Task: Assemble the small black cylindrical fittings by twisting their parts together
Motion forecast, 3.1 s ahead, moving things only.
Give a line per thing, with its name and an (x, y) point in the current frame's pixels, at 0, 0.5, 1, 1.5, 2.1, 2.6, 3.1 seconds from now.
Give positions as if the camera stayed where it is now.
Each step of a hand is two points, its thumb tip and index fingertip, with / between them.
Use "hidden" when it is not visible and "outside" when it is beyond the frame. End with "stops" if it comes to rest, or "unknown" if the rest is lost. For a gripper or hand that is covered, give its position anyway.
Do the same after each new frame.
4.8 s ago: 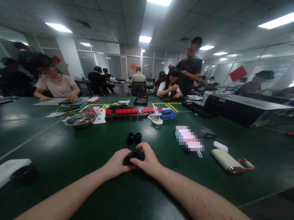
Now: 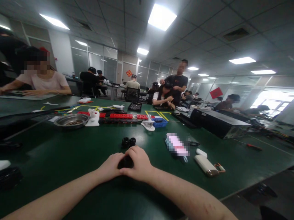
right hand: (120, 168)/(126, 155) (124, 164)/(125, 152) (126, 162)/(127, 154) (127, 162)/(126, 156) (128, 160)/(128, 151) (126, 161)/(129, 152) (125, 162)/(129, 154)

